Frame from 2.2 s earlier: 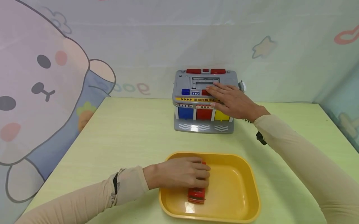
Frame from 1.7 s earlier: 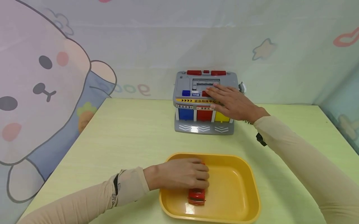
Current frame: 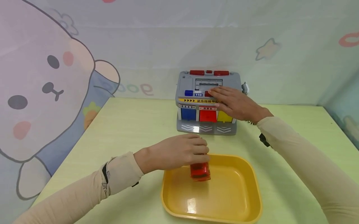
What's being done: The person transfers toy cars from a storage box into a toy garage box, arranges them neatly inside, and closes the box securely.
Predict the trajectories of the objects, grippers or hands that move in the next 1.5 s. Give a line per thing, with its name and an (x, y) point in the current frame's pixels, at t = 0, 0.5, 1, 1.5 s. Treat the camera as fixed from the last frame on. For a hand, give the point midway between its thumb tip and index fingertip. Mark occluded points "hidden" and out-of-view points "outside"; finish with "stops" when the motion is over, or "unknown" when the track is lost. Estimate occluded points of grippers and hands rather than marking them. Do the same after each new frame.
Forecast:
red toy car: hidden (197, 153) (196, 143) (201, 140)

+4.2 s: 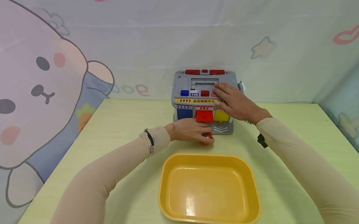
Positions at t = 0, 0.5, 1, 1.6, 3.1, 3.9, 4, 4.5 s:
left hand: (203, 138) (203, 135) (204, 134) (205, 135) (201, 128) stops

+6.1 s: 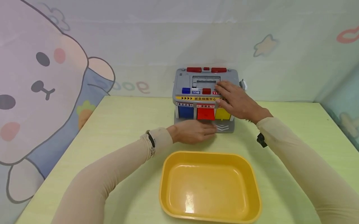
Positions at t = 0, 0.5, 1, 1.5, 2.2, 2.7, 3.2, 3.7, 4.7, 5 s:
left hand: (208, 136) (219, 138) (212, 134) (207, 135) (203, 133) (202, 130) (201, 129) (201, 128) stops

